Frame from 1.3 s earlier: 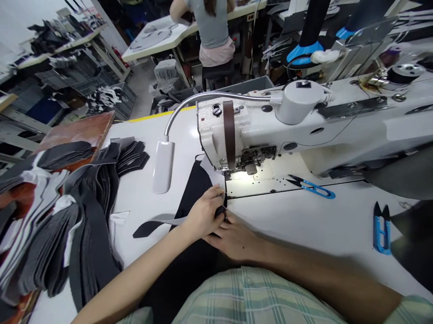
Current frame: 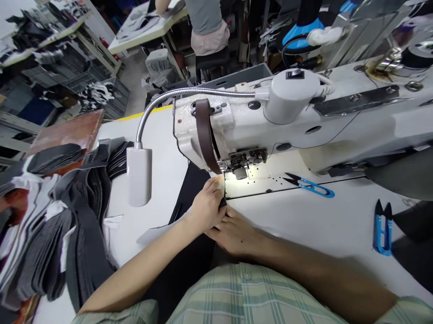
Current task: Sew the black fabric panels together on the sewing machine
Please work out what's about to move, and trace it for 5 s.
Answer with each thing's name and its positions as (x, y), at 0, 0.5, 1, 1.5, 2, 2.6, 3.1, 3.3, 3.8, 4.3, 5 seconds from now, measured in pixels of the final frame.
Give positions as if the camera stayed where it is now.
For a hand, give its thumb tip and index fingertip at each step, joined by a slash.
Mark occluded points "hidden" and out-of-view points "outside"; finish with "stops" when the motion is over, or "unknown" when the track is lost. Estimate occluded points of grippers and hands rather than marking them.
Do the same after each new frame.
black fabric panel: (189, 248) (191, 245) (193, 244) (193, 240) (192, 222) (194, 233) (195, 218) (193, 206) (191, 190) (190, 176) (185, 162)
curved light grey fabric strip: (181, 222) (181, 220) (181, 220) (218, 182) (193, 254) (190, 239) (192, 244) (190, 241) hidden hidden (189, 149)
left hand: (219, 205)/(223, 202) (220, 205)/(224, 202) (220, 201)/(224, 200) (223, 198)/(227, 198) (220, 196)/(226, 189) (215, 191)/(218, 186) (217, 189)/(221, 188) (217, 190)/(221, 189) (213, 197)/(219, 191) (212, 194)/(219, 186) (213, 187)/(219, 189)
right hand: (212, 232)/(202, 230) (214, 234)/(202, 229) (215, 237)/(203, 230) (215, 233)/(204, 223) (216, 231)/(204, 219) (221, 225)/(210, 209) (219, 226)/(209, 212) (213, 231)/(204, 218) (206, 236)/(200, 222) (215, 228)/(207, 213) (201, 246)/(199, 221)

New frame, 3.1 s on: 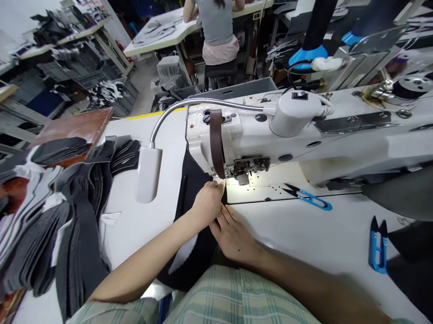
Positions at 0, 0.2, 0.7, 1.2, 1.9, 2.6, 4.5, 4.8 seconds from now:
black fabric panel: (192, 221) (191, 208) (190, 192) (191, 178) (187, 164) (181, 148) (174, 215) (174, 215)
curved light grey fabric strip: (187, 247) (186, 244) hidden hidden (193, 151) (191, 142) (188, 168) (188, 168)
left hand: (217, 193)/(221, 192) (218, 194)/(221, 194) (213, 201)/(219, 196) (211, 198)/(219, 191) (213, 191)/(219, 193) (211, 181)/(216, 188) outside outside
right hand: (216, 231)/(207, 215) (210, 235)/(202, 221) (203, 239)/(197, 225) (212, 232)/(205, 217) (197, 249)/(197, 224) (193, 226)/(197, 205) unknown

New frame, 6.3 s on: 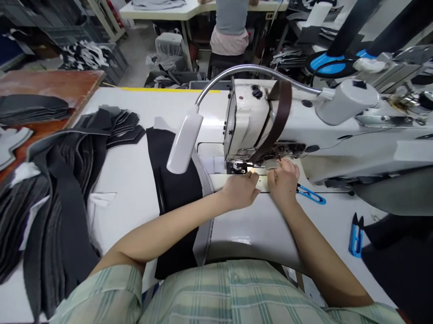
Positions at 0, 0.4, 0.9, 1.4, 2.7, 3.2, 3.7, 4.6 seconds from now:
blue thread snips: (310, 194) (310, 194) (304, 192) (254, 175) (248, 173) hidden hidden (306, 192)
small metal bobbin: hidden hidden hidden hidden hidden hidden (274, 206) outside
left hand: (255, 192)/(251, 180) (233, 204)/(233, 200) (203, 227)/(196, 211) (230, 198)/(232, 191) (242, 192)/(241, 181) (244, 194)/(240, 184) (286, 220)/(273, 211) outside
right hand: (270, 169)/(267, 169) (278, 176)/(277, 171) (299, 198)/(298, 189) (254, 180)/(257, 172) (251, 179)/(254, 176) unknown

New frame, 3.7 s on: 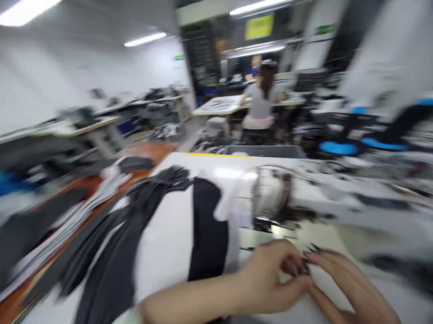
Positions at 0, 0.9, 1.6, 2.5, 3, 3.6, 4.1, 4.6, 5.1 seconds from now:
small metal bobbin: (301, 266) (418, 205) outside outside outside stops
left hand: (313, 283)/(300, 271) outside outside outside outside outside outside outside/(421, 184) outside
right hand: (333, 276)/(331, 261) outside outside outside unknown

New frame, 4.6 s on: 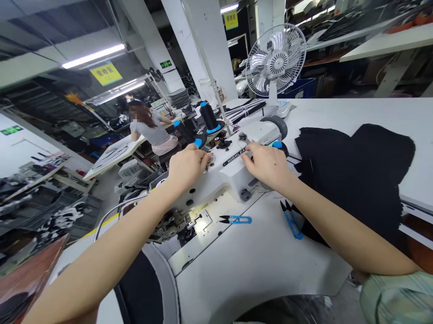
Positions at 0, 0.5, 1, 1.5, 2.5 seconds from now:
left hand: (208, 156)/(204, 160) (206, 157)/(210, 157) (208, 155)/(211, 155) (212, 158)/(213, 151) (186, 241)/(202, 214)
right hand: (246, 154)/(249, 151) (245, 154)/(244, 156) (238, 154)/(236, 157) (237, 156)/(236, 158) (212, 165)/(212, 168)

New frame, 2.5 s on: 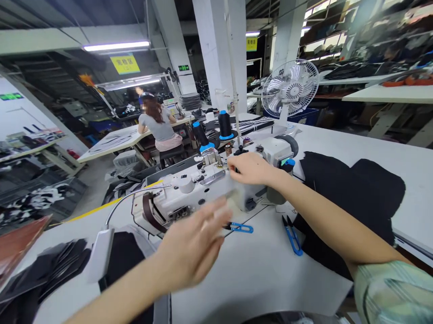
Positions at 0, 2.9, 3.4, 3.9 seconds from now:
left hand: (212, 234)/(231, 211) (188, 297)/(202, 287) unknown
right hand: (232, 169)/(230, 172) (227, 159)/(226, 161) (219, 160)/(220, 163) (223, 160)/(225, 164)

